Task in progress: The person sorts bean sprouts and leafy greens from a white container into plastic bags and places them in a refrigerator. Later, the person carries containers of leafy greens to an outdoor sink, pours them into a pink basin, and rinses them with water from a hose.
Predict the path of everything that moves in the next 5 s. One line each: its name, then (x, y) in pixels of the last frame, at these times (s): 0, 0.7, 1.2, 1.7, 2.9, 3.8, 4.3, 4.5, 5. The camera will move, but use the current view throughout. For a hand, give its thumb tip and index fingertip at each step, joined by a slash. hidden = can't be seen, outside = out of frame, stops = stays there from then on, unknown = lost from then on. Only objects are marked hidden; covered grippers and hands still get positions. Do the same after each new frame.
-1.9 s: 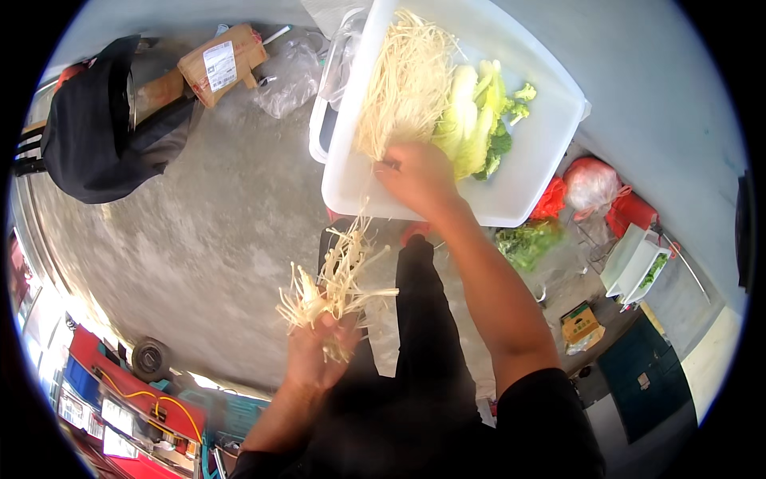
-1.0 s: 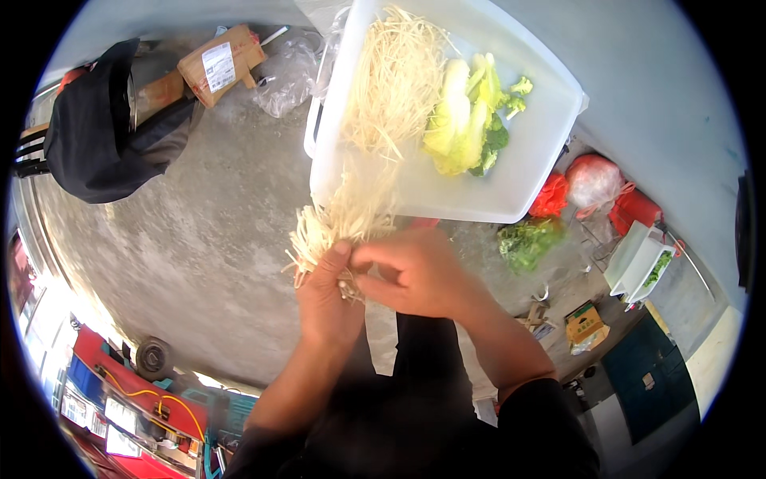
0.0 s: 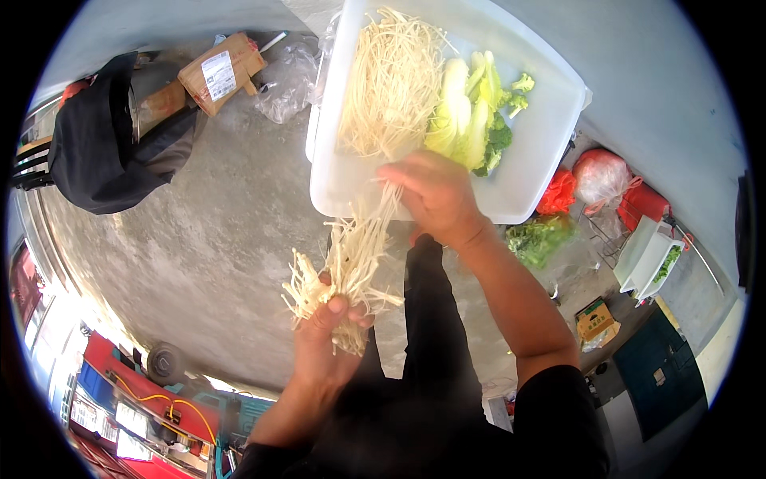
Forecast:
bunch of pale enoki mushroom strands: (343, 273) (354, 292) (352, 309) (370, 325) (374, 313) (351, 280) (351, 269) (362, 274) (438, 297)
left hand: (338, 304)/(333, 274) (349, 325)/(341, 300) (349, 336)/(345, 318) (365, 349)/(364, 340) (365, 338)/(364, 327) (338, 315)/(332, 289) (336, 299)/(348, 270) (350, 305)/(344, 284) (399, 303)/(402, 295)
right hand: (398, 186)/(387, 174) (401, 136)/(403, 133) (455, 124)/(458, 117) (365, 135)/(372, 103) (418, 103)/(432, 99) (430, 126)/(426, 131) (348, 293)/(356, 280) (361, 308)/(362, 290) (412, 344)/(424, 311)

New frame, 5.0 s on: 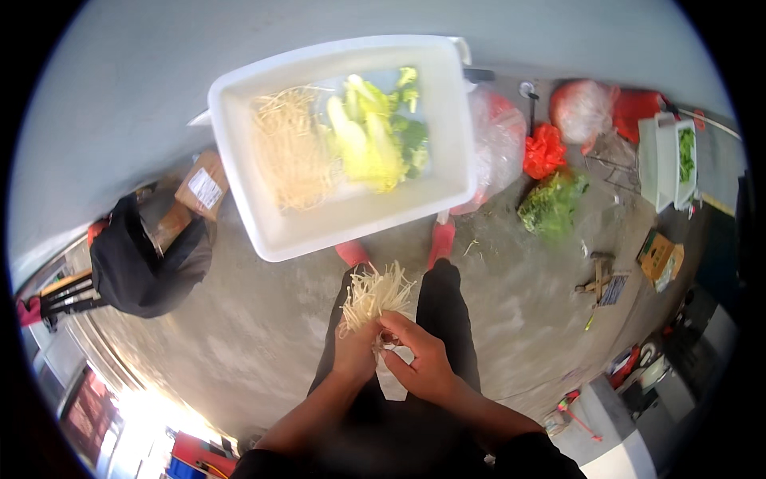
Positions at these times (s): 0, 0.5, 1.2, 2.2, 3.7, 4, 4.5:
bunch of pale enoki mushroom strands: (375, 299) (487, 291) (550, 207) (544, 170) stops
translucent green plastic bag of vegetable scraps: (552, 204) (552, 204) (552, 204) (561, 212) (553, 209) (559, 190) (556, 178)
left hand: (380, 319)/(382, 311) (498, 309)/(495, 301) (560, 215)/(552, 201) (569, 262)/(568, 259) (562, 237)/(560, 233) (568, 210)/(565, 205) (574, 199)/(568, 195)
right hand: (390, 352)/(388, 317) (533, 290)/(529, 293) (573, 263)/(576, 258) (602, 207)/(601, 206) (580, 235)/(580, 232) (593, 212)/(593, 209) (596, 204)/(598, 195)

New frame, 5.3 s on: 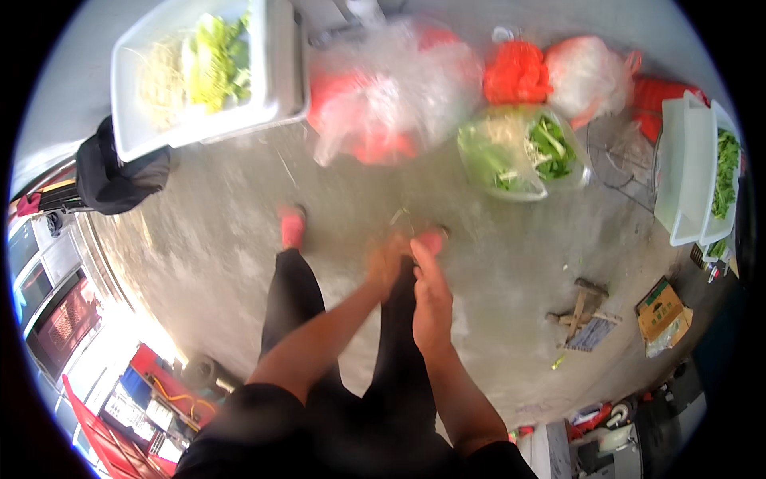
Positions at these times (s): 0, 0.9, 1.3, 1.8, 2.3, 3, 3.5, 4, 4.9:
bunch of large napa cabbage leaves: (207, 67) (207, 67) (207, 67) (207, 67) (207, 67) (182, 63) (171, 61) (166, 57) (139, 55)
left hand: (415, 261)/(411, 258) (245, 341)/(267, 354) (297, 453)/(308, 446) (309, 428)/(313, 428) (184, 92)/(202, 76) (166, 82)/(173, 83) (151, 90)/(157, 85) (148, 49)/(157, 42) (159, 104)/(163, 101)
right hand: (420, 279)/(421, 249) (187, 354)/(189, 333) (306, 407)/(290, 386) (289, 432)/(293, 421) (286, 348)/(290, 344) (273, 339)/(276, 333) (282, 338)/(285, 333) stops

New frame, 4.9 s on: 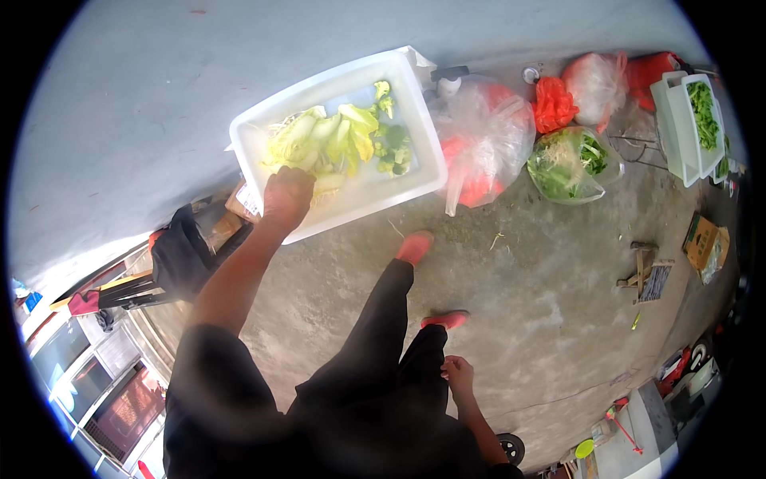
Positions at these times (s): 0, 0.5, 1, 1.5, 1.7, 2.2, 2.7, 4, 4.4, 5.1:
handful of small yellow cabbage leaves: (356, 129) (356, 129) (356, 129) (356, 129) (356, 129) (357, 126) (364, 137) (376, 153) (380, 203) (369, 219)
single napa cabbage leaf: hidden hidden hidden hidden hidden hidden hidden hidden (403, 168) (394, 186)
left hand: (310, 187)/(310, 183) (342, 166)/(349, 159) (341, 137)/(334, 137) (348, 137)/(342, 138) (339, 136)/(338, 135) (365, 130)/(363, 121) (358, 126)/(358, 115) (366, 139)/(392, 145) (379, 178)/(396, 183) (375, 197)/(391, 194)
right hand: (447, 364)/(445, 361) (440, 374)/(441, 370) (438, 371)/(437, 367) (441, 366)/(439, 364) (442, 365)/(440, 364) (443, 363)/(442, 363) (442, 362)/(440, 361) (464, 208)/(452, 201) (403, 155)/(400, 157) (396, 156)/(382, 159)

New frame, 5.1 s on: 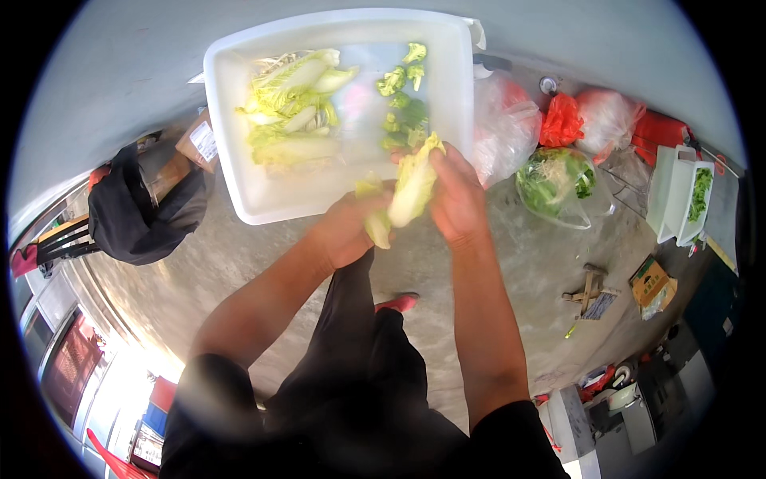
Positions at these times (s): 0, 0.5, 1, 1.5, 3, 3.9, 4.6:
handful of small yellow cabbage leaves: (375, 216) (366, 234) (367, 267) (330, 242) (298, 216) (242, 70) (197, 102)
single napa cabbage leaf: (414, 182) (405, 109) (298, 157) stops
small pale cabbage stem piece: hidden hidden hidden (334, 105) (327, 85) (362, 76) (324, 83)
left hand: (387, 191)/(403, 187) (364, 234)/(373, 223) (361, 269)/(369, 260) (340, 234)/(344, 235) (300, 201)/(308, 196) (253, 72)/(263, 67) (199, 87)/(211, 59)
right hand: (435, 152)/(413, 148) (400, 94)/(388, 89) (339, 116)/(349, 112) (344, 126)/(342, 110) (316, 91)/(321, 87) (347, 85)/(347, 87) (309, 92)/(311, 81)

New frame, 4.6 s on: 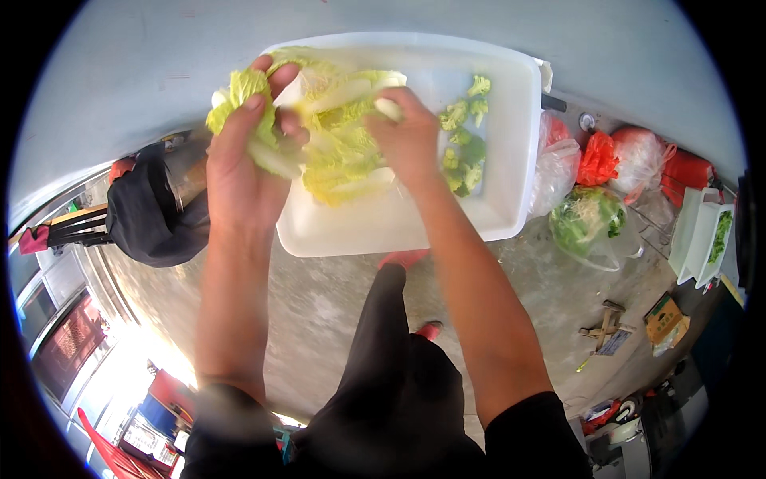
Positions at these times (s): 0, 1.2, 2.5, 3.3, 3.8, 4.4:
handful of small yellow cabbage leaves: (249, 115) (381, 244) (615, 224) (615, 224) (615, 224) hidden
small pale cabbage stem piece: (388, 109) (443, 203) hidden hidden hidden hidden
left hand: (256, 99)/(269, 64) (401, 235)/(395, 207) (605, 239)/(614, 228) (613, 240)/(609, 245) (595, 241)/(589, 235) (570, 386)/(569, 378)
right hand: (371, 116)/(373, 104) (442, 215)/(442, 186) (526, 362)/(527, 357) (542, 348)/(543, 343) (528, 383)/(532, 370) (520, 415)/(511, 404)

